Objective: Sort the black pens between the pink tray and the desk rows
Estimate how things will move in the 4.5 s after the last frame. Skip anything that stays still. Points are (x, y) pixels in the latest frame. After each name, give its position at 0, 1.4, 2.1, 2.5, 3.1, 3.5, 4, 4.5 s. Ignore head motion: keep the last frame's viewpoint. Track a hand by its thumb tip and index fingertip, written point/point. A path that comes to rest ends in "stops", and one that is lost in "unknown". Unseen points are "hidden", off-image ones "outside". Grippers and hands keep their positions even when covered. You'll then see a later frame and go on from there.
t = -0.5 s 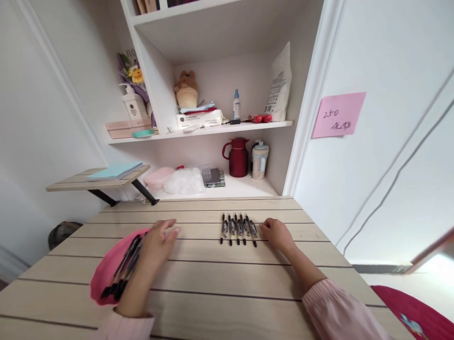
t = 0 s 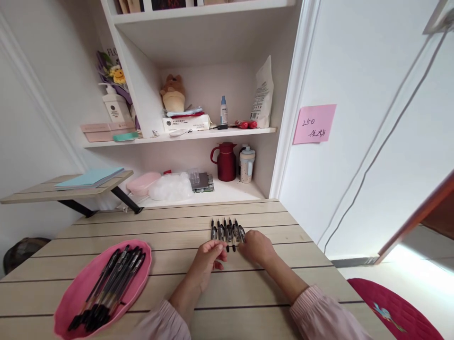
black gel pen: (238, 233) (220, 245) (223, 246) stops
right hand: (244, 244)/(246, 243) (239, 222)/(240, 223) (232, 228)/(233, 229) (231, 231)/(236, 233) (231, 232)/(234, 233) (231, 232)/(234, 234) (231, 233)/(232, 235) (233, 228)/(236, 234)

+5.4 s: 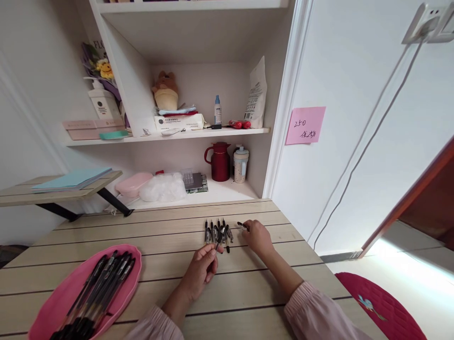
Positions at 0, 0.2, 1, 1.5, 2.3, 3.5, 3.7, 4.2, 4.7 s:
black gel pen: (216, 246) (220, 246) (220, 246) (221, 246) (206, 233) (99, 266) hidden hidden hidden
black gel pen: (225, 237) (225, 237) (225, 237) (225, 237) (225, 237) (225, 237) (226, 234) (224, 227) (197, 240)
clear pen cap with black clip: (242, 225) (238, 219) (229, 230) (227, 234) hidden hidden hidden hidden hidden
left hand: (218, 250)/(223, 250) (220, 252)/(225, 253) (221, 253)/(225, 253) (221, 253)/(223, 258) (205, 246)/(206, 236) (97, 266)/(98, 262) (126, 254)/(129, 247) (209, 245)/(213, 241) (203, 245)/(205, 242)
right hand: (247, 233)/(244, 229) (238, 223)/(242, 222) (225, 234)/(226, 230) (221, 235)/(224, 240) (237, 227)/(241, 237) (235, 237)/(238, 245) (228, 246)/(232, 249) (228, 242)/(229, 247) (234, 237)/(234, 234)

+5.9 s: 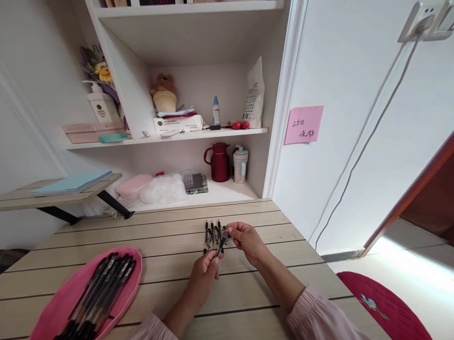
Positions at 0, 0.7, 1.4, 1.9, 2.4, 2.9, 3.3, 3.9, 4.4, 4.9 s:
clear pen cap with black clip: hidden hidden hidden hidden hidden hidden (229, 230) (237, 219) (225, 230) (222, 234)
right hand: (227, 229)/(228, 230) (222, 233)/(223, 235) (224, 234)/(228, 238) (224, 235)/(228, 239) (224, 236)/(226, 236) (227, 230)/(230, 236) (233, 238)/(230, 239) (236, 221)/(236, 218) (224, 231)/(226, 234) (219, 236)/(223, 240)

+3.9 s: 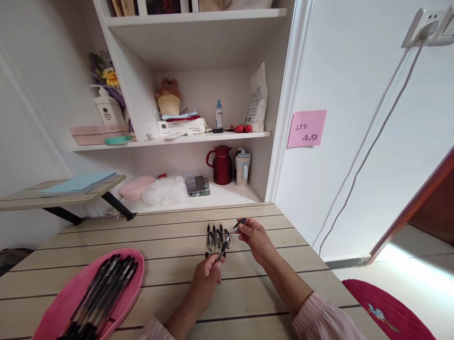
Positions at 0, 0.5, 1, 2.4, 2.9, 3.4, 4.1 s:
black gel pen: (221, 252) (221, 250) (220, 250) (95, 279) hidden hidden hidden
black gel pen: hidden hidden hidden (221, 241) (209, 238) (193, 250) (210, 251)
clear pen cap with black clip: (240, 223) (228, 234) (225, 237) hidden hidden hidden hidden
left hand: (221, 263)/(225, 259) (221, 262)/(225, 258) (220, 261)/(227, 256) (86, 292)/(94, 290) (123, 266)/(126, 260) (194, 239)/(198, 237) (214, 251)/(218, 250)
right hand: (239, 225)/(238, 222) (227, 235)/(229, 238) (222, 239)/(225, 244) (225, 257)/(228, 261) (216, 258)/(219, 263) (221, 248)/(223, 252) (232, 241)/(230, 240)

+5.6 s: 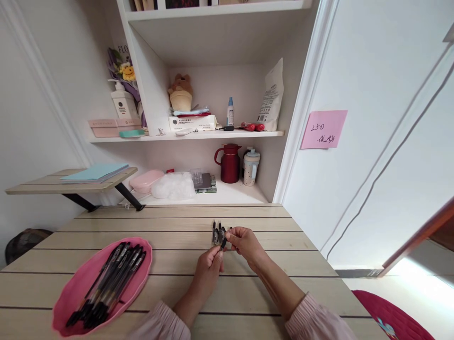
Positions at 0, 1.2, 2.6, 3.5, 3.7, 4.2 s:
clear pen cap with black clip: hidden hidden (240, 234) (228, 234) stops
left hand: (224, 253)/(228, 251) (224, 252)/(228, 253) (222, 251)/(226, 248) (224, 253)/(229, 254) (224, 254)/(227, 259) (223, 255)/(226, 262)
right hand: (223, 234)/(228, 239) (226, 236)/(227, 238) (243, 241)/(242, 238) (226, 241)/(225, 237) (224, 244)/(224, 241) (223, 245)/(222, 242)

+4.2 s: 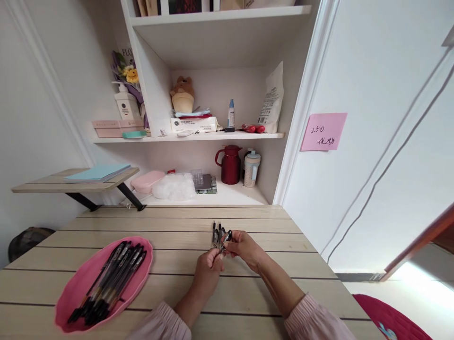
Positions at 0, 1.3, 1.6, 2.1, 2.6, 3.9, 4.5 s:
black gel pen: (222, 247) (185, 228) (117, 249) (107, 262) hidden hidden hidden
black gel pen: (220, 233) (220, 233) (220, 233) (220, 233) (218, 240) (206, 240) (220, 250)
left hand: (223, 255)/(226, 262) (183, 237)/(184, 230) (113, 256)/(116, 254) (102, 269)/(106, 275) (194, 250)/(201, 247) (213, 250)/(216, 250) (220, 260)/(226, 261)
right hand: (223, 245)/(222, 242) (236, 233)/(236, 239) (235, 246)/(235, 249) (235, 246)/(234, 249) (221, 250)/(226, 254) (231, 249)/(230, 249) (235, 228)/(234, 228)

